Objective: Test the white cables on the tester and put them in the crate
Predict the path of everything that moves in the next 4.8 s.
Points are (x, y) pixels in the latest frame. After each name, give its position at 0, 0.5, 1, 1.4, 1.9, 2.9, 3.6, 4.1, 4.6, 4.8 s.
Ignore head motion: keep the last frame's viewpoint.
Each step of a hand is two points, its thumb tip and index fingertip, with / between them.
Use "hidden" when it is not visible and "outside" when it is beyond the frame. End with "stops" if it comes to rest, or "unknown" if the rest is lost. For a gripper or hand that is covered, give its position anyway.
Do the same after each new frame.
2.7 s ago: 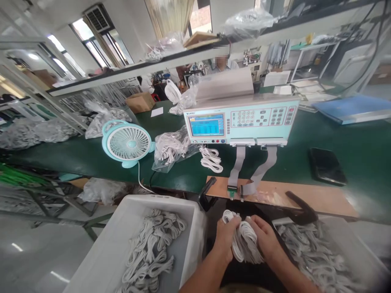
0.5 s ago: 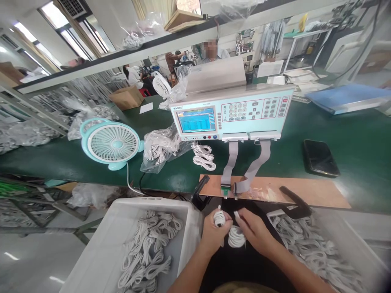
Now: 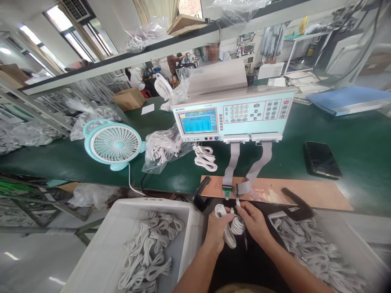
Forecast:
coiled white cable: (238, 225) (236, 223) (232, 218) (232, 217) (233, 217) (232, 215) (236, 231) hidden hidden hidden
coiled white cable: (224, 223) (223, 220) (219, 214) (218, 213) (217, 212) (217, 208) (221, 218) (244, 249) (244, 244) (244, 229)
left hand: (235, 214)/(230, 212) (231, 210)/(227, 212) (229, 205)/(225, 209) (227, 204)/(224, 208) (227, 203)/(225, 207) (228, 201)/(225, 208) (233, 211)/(228, 218) (260, 260)/(249, 240) (258, 262)/(252, 223) (242, 226)/(243, 213)
right hand: (238, 206)/(237, 211) (236, 203)/(239, 212) (235, 203)/(238, 212) (235, 204)/(236, 210) (235, 203)/(232, 206) (236, 204)/(233, 204) (234, 214)/(238, 222) (277, 243)/(270, 243) (251, 241)/(252, 252) (246, 217)/(244, 225)

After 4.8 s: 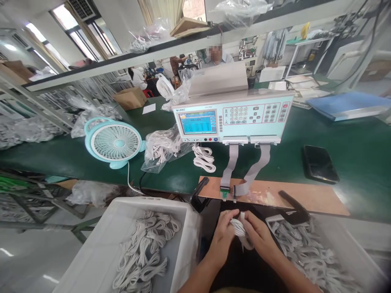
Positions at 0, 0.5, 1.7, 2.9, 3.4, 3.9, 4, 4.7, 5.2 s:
coiled white cable: (240, 230) (233, 221) (236, 222) hidden hidden (234, 220) (234, 220) (240, 238) hidden
coiled white cable: hidden hidden hidden hidden hidden (135, 253) (149, 251) (230, 238) (254, 257)
coiled white cable: hidden hidden hidden hidden hidden (112, 254) (124, 243) (218, 220) (237, 249)
left hand: (238, 227)/(239, 214) (225, 209)/(230, 206) (227, 207)/(227, 215) (212, 210)/(215, 215) (154, 251)/(150, 258) (132, 238)/(130, 242) (145, 233)/(148, 230) (232, 216)/(230, 216) (246, 243)/(248, 233)
right hand: (242, 218)/(240, 227) (232, 207)/(232, 214) (232, 204)/(234, 214) unknown

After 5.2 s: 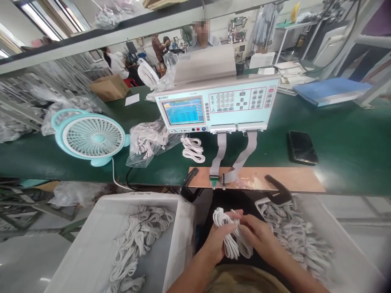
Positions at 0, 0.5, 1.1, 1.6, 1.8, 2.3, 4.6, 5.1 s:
coiled white cable: (242, 238) (234, 223) (225, 210) (225, 208) (226, 210) (225, 208) hidden hidden
coiled white cable: (226, 232) (213, 219) (201, 213) (205, 203) (205, 201) (205, 198) (240, 240) (230, 227)
left hand: (234, 226)/(236, 217) (225, 214)/(225, 213) (214, 214)/(217, 206) (215, 197)/(214, 205) (214, 195)/(213, 203) (215, 191)/(214, 191) (242, 259)/(252, 223) (226, 237)/(229, 204)
right hand: (243, 225)/(239, 226) (233, 208)/(231, 210) (221, 194)/(222, 200) (221, 194)/(222, 200) (220, 192)/(221, 199) (220, 191)/(221, 196) (238, 225)/(232, 230) (229, 212)/(229, 220)

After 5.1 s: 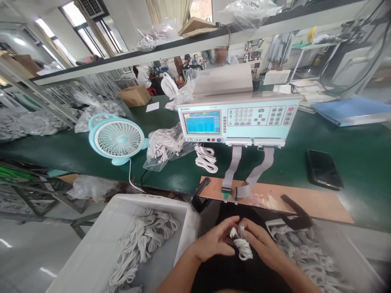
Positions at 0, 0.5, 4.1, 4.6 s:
coiled white cable: (243, 247) (237, 226) (232, 226) (237, 224)
left hand: (238, 258)/(241, 221) (230, 210)/(229, 216) unknown
right hand: (242, 230)/(241, 239) (234, 209)/(235, 217) (232, 207)/(233, 210) (233, 209)/(236, 216)

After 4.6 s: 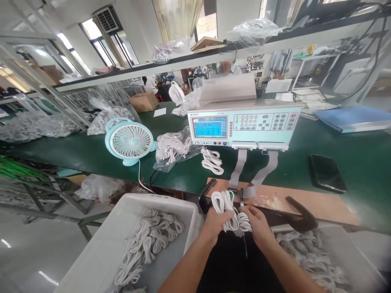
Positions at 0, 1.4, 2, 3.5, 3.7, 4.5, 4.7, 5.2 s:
coiled white cable: (229, 210) (267, 270) (269, 265) (241, 221) stops
coiled white cable: (218, 206) (244, 248) (239, 236) (222, 205) stops
left hand: (236, 212)/(235, 208) (261, 273)/(256, 268) (256, 250)/(254, 250) (234, 207)/(230, 213) (234, 206)/(230, 213) (234, 207)/(230, 214) (234, 206)/(230, 214) (235, 203)/(232, 213)
right hand: (240, 208)/(242, 215) (266, 250)/(265, 259) (265, 246)/(264, 255) (241, 207)/(241, 212) (241, 206)/(241, 212) (242, 207)/(241, 211) (241, 207)/(241, 212) (241, 206)/(238, 207)

